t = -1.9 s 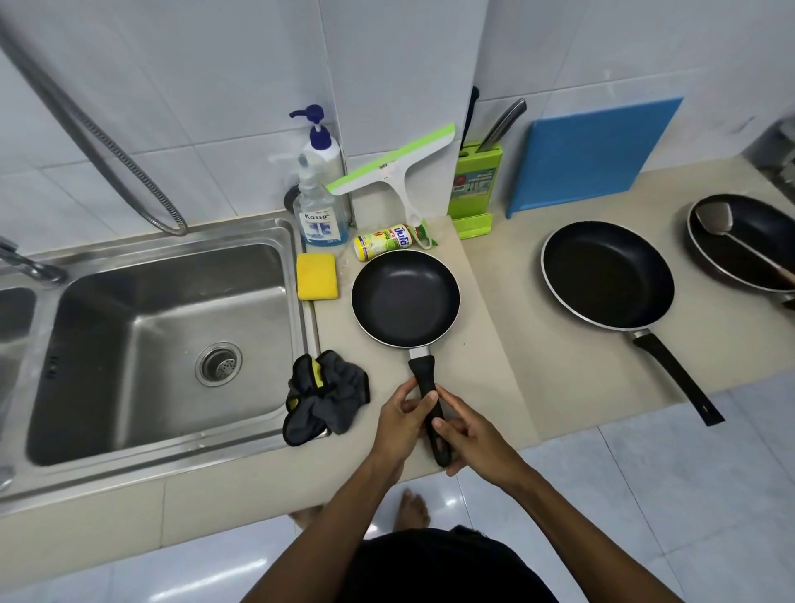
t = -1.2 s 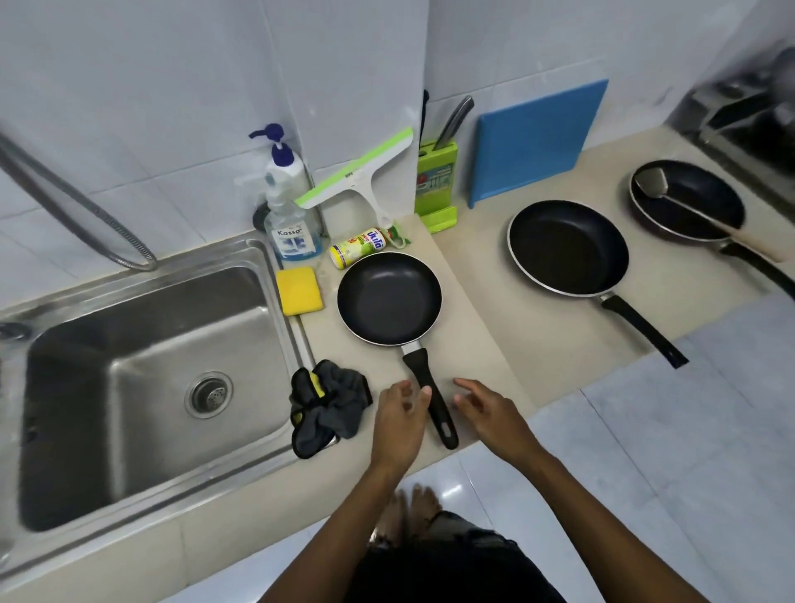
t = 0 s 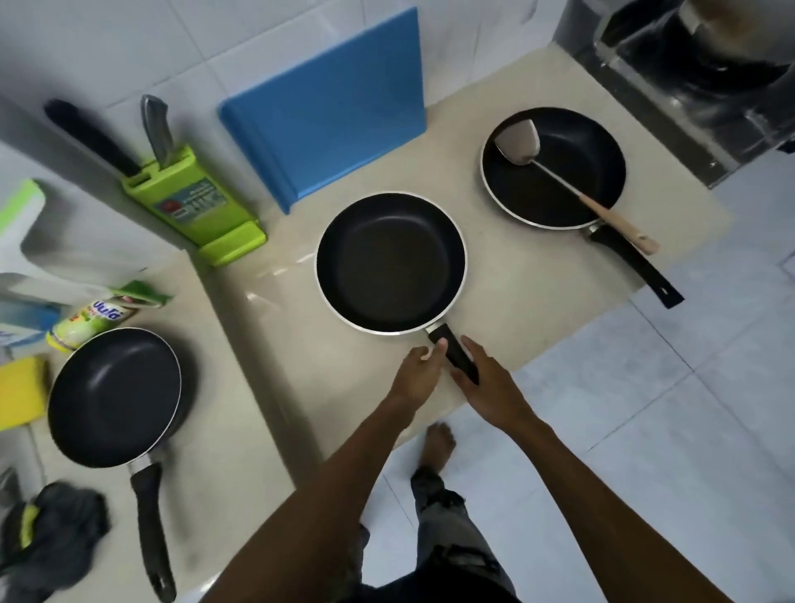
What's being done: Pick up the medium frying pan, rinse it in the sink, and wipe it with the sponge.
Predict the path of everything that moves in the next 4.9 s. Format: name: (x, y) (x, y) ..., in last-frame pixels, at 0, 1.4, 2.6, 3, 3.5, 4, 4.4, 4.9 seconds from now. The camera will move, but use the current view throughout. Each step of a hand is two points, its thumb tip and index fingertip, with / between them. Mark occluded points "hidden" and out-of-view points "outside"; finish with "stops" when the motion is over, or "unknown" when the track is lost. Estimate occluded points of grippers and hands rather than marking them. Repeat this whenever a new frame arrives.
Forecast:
medium black frying pan: (391, 264) outside outside outside outside outside outside outside
left hand: (446, 334)/(443, 356) (77, 583)/(103, 558) outside outside outside outside outside outside
right hand: (451, 366)/(461, 336) outside/(57, 567) outside outside outside outside outside outside

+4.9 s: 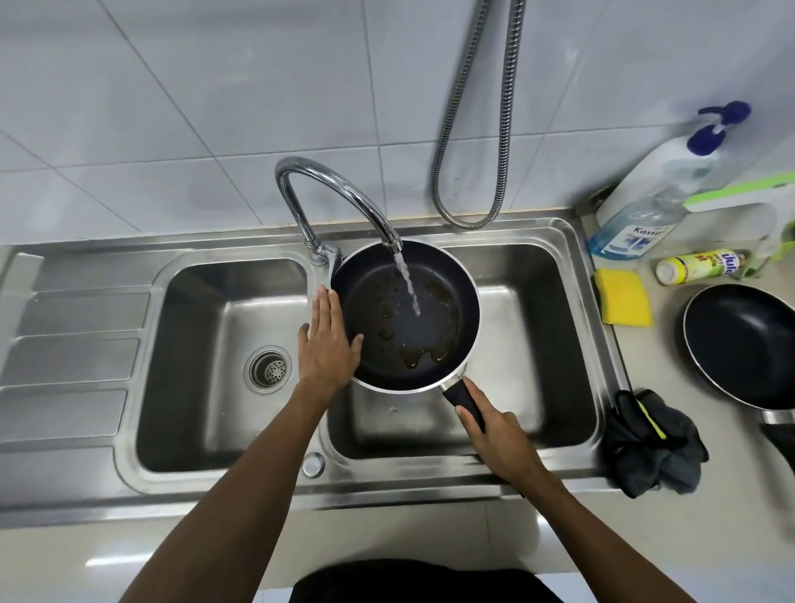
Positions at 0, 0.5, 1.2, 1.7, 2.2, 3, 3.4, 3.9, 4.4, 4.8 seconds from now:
medium black frying pan: (405, 316) (405, 317) (405, 316) (404, 316) (406, 321) (406, 320) (408, 321) (423, 318) (440, 329) (439, 329)
yellow sponge: (622, 297) (622, 297) (622, 297) (622, 297) (622, 297) (622, 297) (622, 297) (622, 297) (626, 287) (559, 274)
left hand: (361, 333)/(330, 291) (358, 333)/(329, 290) (368, 339)/(344, 301) (374, 346)/(360, 304) (363, 330)/(346, 290) (405, 376)/(399, 368) (459, 395)/(472, 416) (483, 394)/(493, 424) (482, 418)/(467, 442) (468, 433)/(462, 451)
right hand: (459, 408)/(465, 374) (458, 409)/(466, 375) (458, 408)/(466, 375) (458, 408)/(466, 374) (464, 411)/(472, 379) (465, 409)/(469, 381) (468, 427)/(461, 396) (482, 430)/(472, 412) (615, 307)/(636, 284) (555, 297)/(566, 263)

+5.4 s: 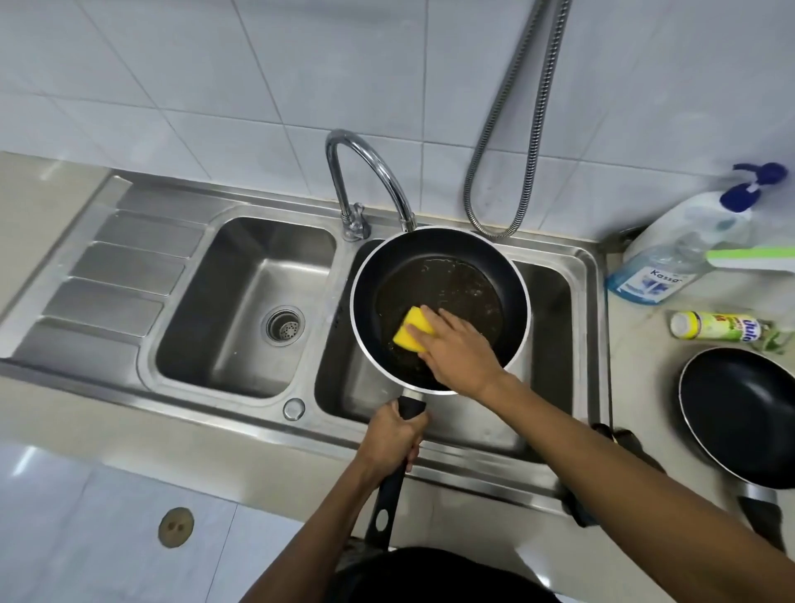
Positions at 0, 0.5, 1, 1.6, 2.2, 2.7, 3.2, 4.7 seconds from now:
medium black frying pan: (440, 311) (432, 308) (445, 307) (448, 307) (474, 317) (461, 312) (458, 311) (447, 310)
yellow sponge: (416, 331) (437, 330) (458, 280) (430, 260) (413, 292) (446, 344) (473, 296) (395, 310)
left hand: (428, 416)/(416, 424) (420, 412)/(409, 422) (429, 406)/(414, 417) (429, 406)/(416, 418) (444, 413)/(427, 428) (439, 408)/(424, 417) (432, 412)/(421, 422) (420, 417)/(410, 426)
right hand: (424, 355)/(410, 325) (443, 355)/(432, 322) (462, 303)/(455, 274) (438, 282)/(426, 254) (421, 316)/(408, 286) (456, 367)/(440, 339) (479, 319)/(471, 292) (396, 327)/(395, 303)

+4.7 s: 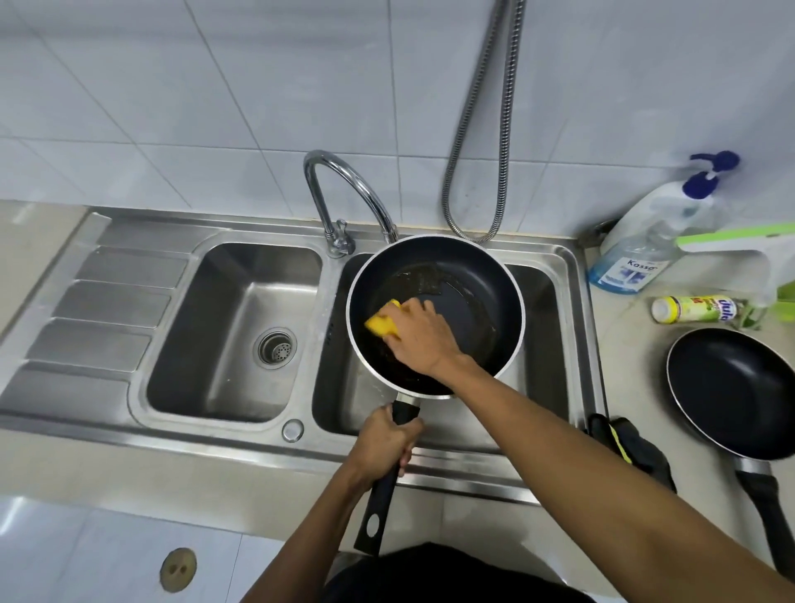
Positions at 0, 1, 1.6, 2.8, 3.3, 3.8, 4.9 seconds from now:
medium black frying pan: (436, 316) (375, 308) (386, 308) (434, 305) (453, 304) (451, 330) (445, 318)
yellow sponge: (385, 321) (483, 309) (485, 318) (619, 327) stops
left hand: (420, 424)/(411, 434) (383, 414)/(373, 428) (394, 418)/(385, 431) (452, 398)/(457, 417) (480, 380)/(483, 412) (491, 405)/(502, 446) (358, 270)/(339, 229)
right hand: (388, 337)/(385, 314) (496, 292)/(485, 312) (479, 287)/(483, 309) (477, 387)/(483, 392) (476, 404)/(471, 385) (478, 441)/(484, 404) (494, 439)/(506, 392)

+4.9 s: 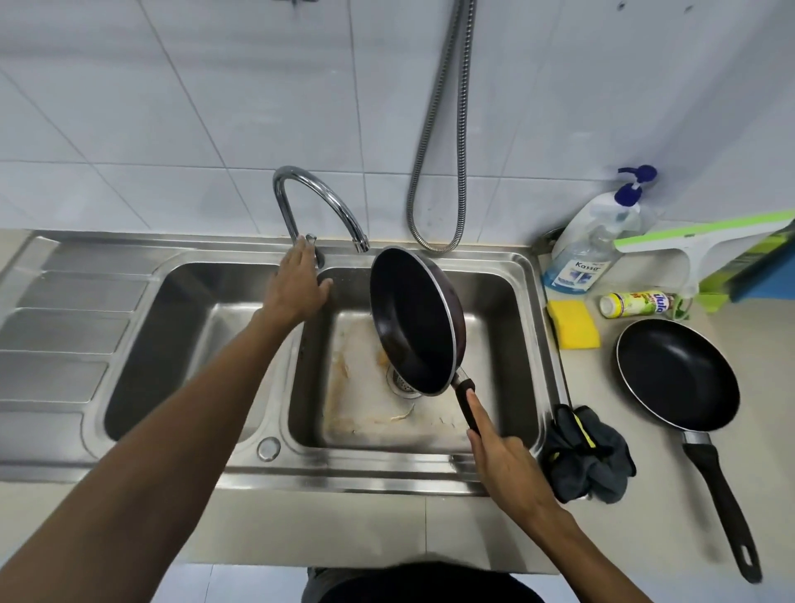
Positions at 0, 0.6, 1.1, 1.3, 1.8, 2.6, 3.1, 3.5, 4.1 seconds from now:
medium black frying pan: (417, 321) (416, 292) (402, 300) (400, 294) (395, 277) (368, 291) (394, 313) (396, 286) (399, 279)
chrome faucet lever: (311, 249) (315, 250) (318, 264) stops
left hand: (330, 280)/(310, 242) (297, 279)/(313, 230) (297, 337)/(309, 293) (299, 333)/(312, 296) (363, 389)/(366, 390) (434, 360)/(443, 383) (456, 380)/(467, 415) (451, 354)/(464, 390) (451, 353)/(458, 388)
right hand: (471, 433)/(479, 386) (469, 401)/(468, 363) (456, 406)/(460, 370) (455, 403)/(459, 365) (447, 389)/(452, 352) (436, 398)/(433, 365) (460, 419)/(457, 384) (459, 394)/(457, 356) (456, 392)/(457, 354)

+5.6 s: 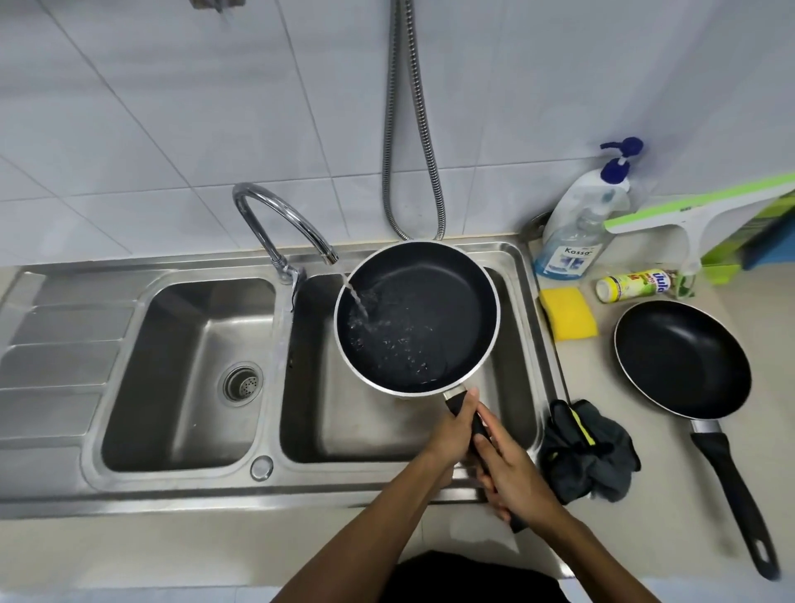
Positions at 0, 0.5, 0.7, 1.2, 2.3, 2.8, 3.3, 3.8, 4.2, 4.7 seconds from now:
medium black frying pan: (417, 317) (472, 322) (480, 325) (487, 309) (490, 333) (404, 329) (386, 339) (431, 341) (450, 329) (457, 336)
dark gray and yellow cloth: (589, 450) (589, 450) (589, 450) (589, 450) (589, 450) (589, 450) (582, 448) (423, 370) (393, 275) (398, 310)
chrome faucet lever: (296, 281) (296, 281) (296, 281) (288, 277) (285, 269) stops
left hand: (478, 392)/(488, 418) (333, 374)/(339, 380) (298, 328)/(302, 323) (287, 284)/(291, 282) (486, 422)/(492, 444) (468, 402)/(469, 430) (421, 420)/(412, 459) (420, 459)/(410, 473) (421, 461)/(410, 471) (417, 459)/(401, 469)
right hand: (479, 431)/(478, 391) (512, 448)/(519, 407) (514, 453)/(526, 410) (522, 447)/(539, 398) (525, 467)/(532, 441) (463, 449)/(449, 446) (549, 466)/(570, 421) (418, 391)/(411, 344) (398, 288)/(390, 245) (396, 319)/(396, 280)

